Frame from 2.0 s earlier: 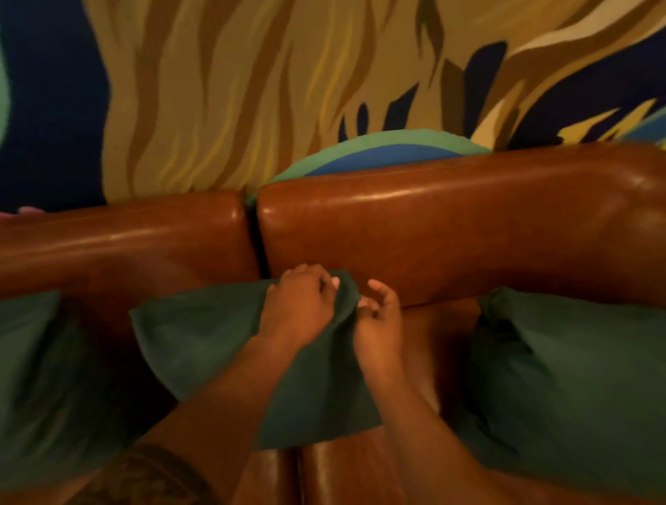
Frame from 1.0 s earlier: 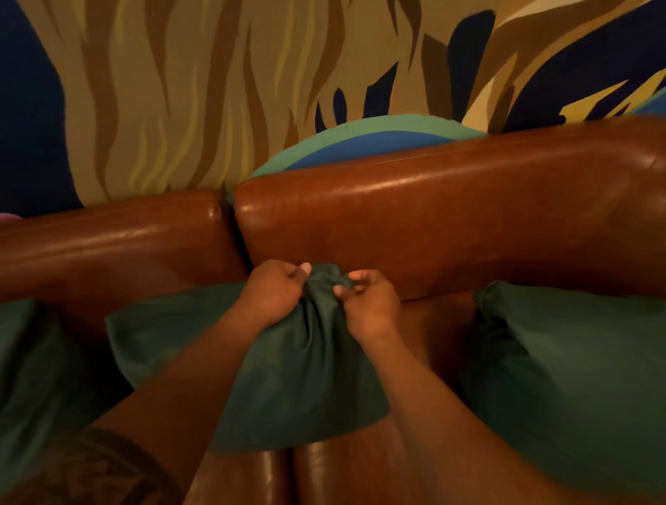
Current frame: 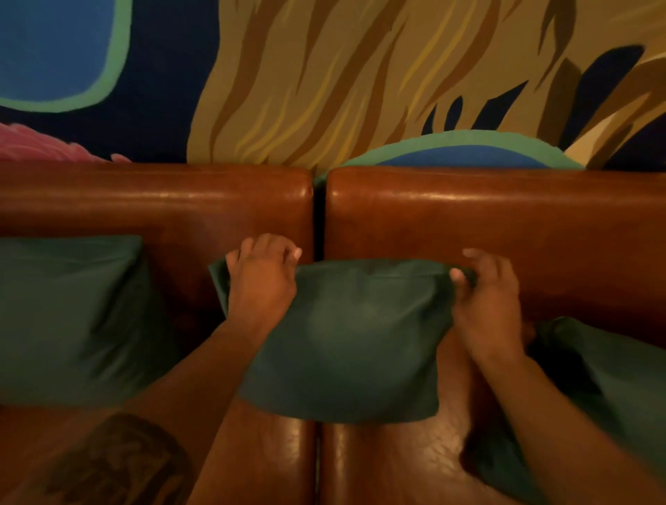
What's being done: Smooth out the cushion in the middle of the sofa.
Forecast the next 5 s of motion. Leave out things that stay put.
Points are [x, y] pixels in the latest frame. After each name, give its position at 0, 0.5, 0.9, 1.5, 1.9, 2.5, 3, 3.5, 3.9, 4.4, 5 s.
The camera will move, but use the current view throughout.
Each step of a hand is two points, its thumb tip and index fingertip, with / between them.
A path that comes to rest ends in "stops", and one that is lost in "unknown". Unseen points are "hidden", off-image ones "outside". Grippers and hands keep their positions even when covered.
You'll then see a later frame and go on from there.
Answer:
dark green cushion: [341, 338] [339, 325] [337, 310] [341, 314] [338, 319] [339, 325] stops
left hand: [292, 252]/[292, 256] [315, 350]/[308, 307] [318, 313]/[313, 276] [320, 321]/[315, 281] [331, 261]/[333, 225] [292, 268]/[289, 247] [251, 249]/[247, 247] [243, 235]/[240, 248] [239, 239]/[236, 238] [227, 248]/[236, 240] [302, 284]/[303, 258]
right hand: [462, 274]/[465, 259] [323, 336]/[330, 291] [329, 301]/[335, 263] [365, 311]/[372, 272] [331, 234]/[337, 223] [381, 265]/[387, 247] [430, 247]/[429, 253] [441, 237]/[442, 261] [445, 240]/[455, 245] [454, 242]/[465, 236] [335, 273]/[345, 255]

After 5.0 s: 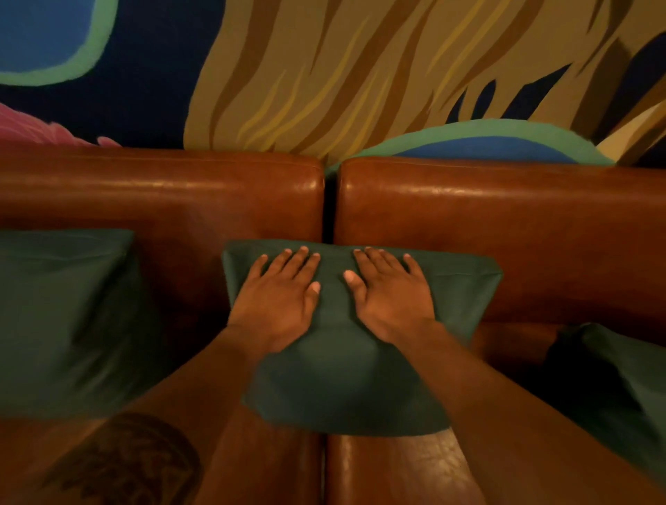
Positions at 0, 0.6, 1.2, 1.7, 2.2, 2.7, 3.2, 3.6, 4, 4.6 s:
dark green cushion: [354, 335] [352, 334] [350, 317] [352, 319] [350, 326] [352, 318] [351, 316] [350, 320] stops
left hand: [314, 286]/[314, 256] [336, 373]/[341, 321] [339, 317]/[340, 279] [348, 316]/[344, 276] [348, 316]/[349, 274] [346, 317]/[352, 277] [349, 315]/[352, 277] [349, 316]/[350, 277] [335, 330]/[333, 290] [308, 373]/[306, 331]
right hand: [351, 275]/[359, 254] [349, 356]/[353, 312] [345, 313]/[358, 274] [386, 321]/[390, 284] [418, 298]/[415, 283] [352, 359]/[353, 310] [356, 412]/[353, 359] [357, 312]/[364, 272] stops

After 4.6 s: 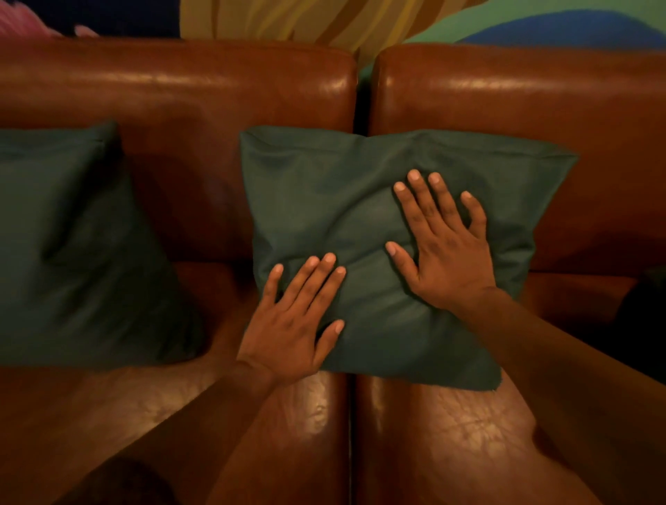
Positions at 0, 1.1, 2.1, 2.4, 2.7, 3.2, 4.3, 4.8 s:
left hand: [336, 316]/[334, 265] [377, 258]/[376, 209] [366, 252]/[343, 199] [366, 253]/[343, 201] [366, 252]/[344, 198] [277, 164]/[290, 124] [243, 146]/[247, 143] [269, 121]/[241, 133]
right hand: [393, 241]/[409, 184] [398, 260]/[406, 212] [405, 240]/[444, 193] [404, 241]/[441, 194] [405, 238]/[442, 189] [522, 186]/[504, 131] [568, 159]/[559, 151] [591, 147]/[579, 151]

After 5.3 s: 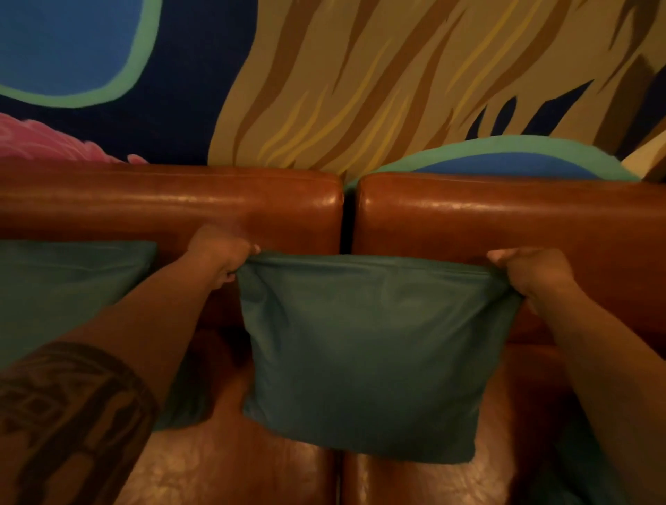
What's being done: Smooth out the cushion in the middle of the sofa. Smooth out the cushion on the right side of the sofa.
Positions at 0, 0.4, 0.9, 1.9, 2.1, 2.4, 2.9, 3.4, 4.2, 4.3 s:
dark green cushion: [370, 354] [367, 355] [367, 359] [362, 347] [361, 345] [360, 345] [358, 344] [362, 345] [357, 334] [357, 334]
left hand: [259, 250]/[252, 247] [335, 251]/[335, 237] [336, 294]/[331, 262] [357, 294]/[359, 261] [344, 304]/[342, 266] [285, 280]/[274, 258] [250, 246]/[243, 242] [294, 234]/[285, 220] [353, 179]/[339, 166] [371, 143]/[351, 131]
right hand: [486, 257]/[488, 259] [381, 222]/[380, 224] [390, 284]/[393, 264] [359, 274]/[360, 254] [384, 288]/[386, 261] [427, 284]/[441, 262] [494, 255]/[502, 278] [430, 240]/[438, 223] [439, 171]/[453, 145] [465, 139]/[480, 110]

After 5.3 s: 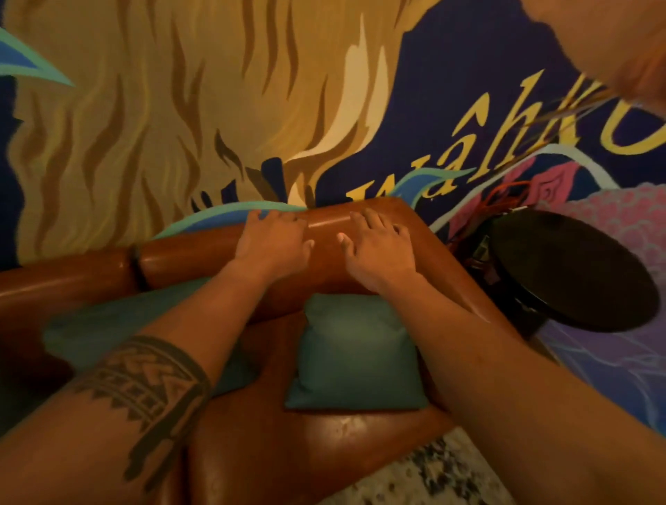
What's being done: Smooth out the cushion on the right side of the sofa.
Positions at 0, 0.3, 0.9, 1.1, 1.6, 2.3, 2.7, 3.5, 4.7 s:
dark green cushion: [357, 352] [357, 352] [357, 352] [355, 357] [356, 362] [358, 359] [358, 358] [342, 352] [338, 360]
left hand: [311, 241]/[300, 227] [360, 278]/[350, 266] [341, 293]/[334, 288] [325, 294]/[320, 292] [304, 303]/[307, 305] [295, 292]/[294, 289] [297, 283]/[287, 288] [275, 287]/[260, 287] [327, 306]/[317, 300]
right hand: [343, 235]/[355, 214] [373, 269]/[379, 250] [356, 290]/[362, 278] [349, 293]/[354, 284] [344, 294]/[347, 294] [346, 296]/[347, 296] [348, 297]/[350, 296] [331, 292]/[334, 295] [379, 294]/[384, 301]

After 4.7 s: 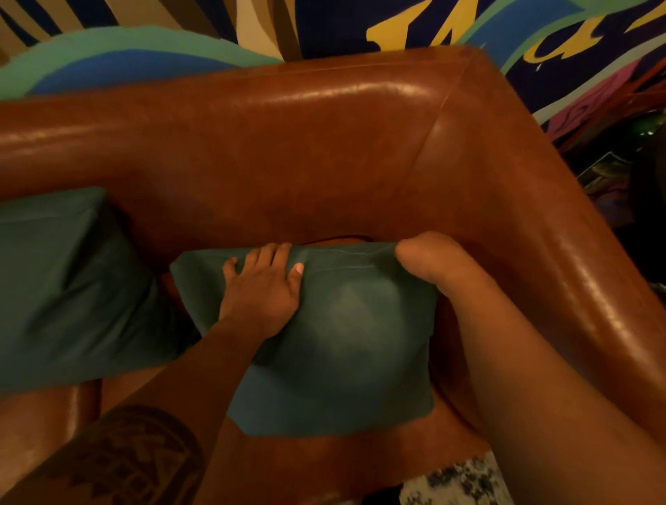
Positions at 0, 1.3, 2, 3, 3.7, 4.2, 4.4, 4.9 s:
dark green cushion: [323, 335] [323, 340] [321, 347] [325, 339] [322, 327] [319, 320] [322, 311] [324, 301]
left hand: [296, 265]/[285, 246] [290, 273]/[280, 254] [283, 284]/[274, 264] [290, 273]/[282, 257] [276, 280]/[273, 249] [300, 317]/[296, 274] [304, 294]/[298, 252] [313, 273]/[309, 238]
right hand: [401, 251]/[409, 268] [431, 265]/[425, 260] [431, 268]/[427, 260] [431, 239]/[446, 267] [374, 270]/[382, 244] [297, 299]/[308, 261] [301, 279]/[313, 244] [321, 269]/[326, 236]

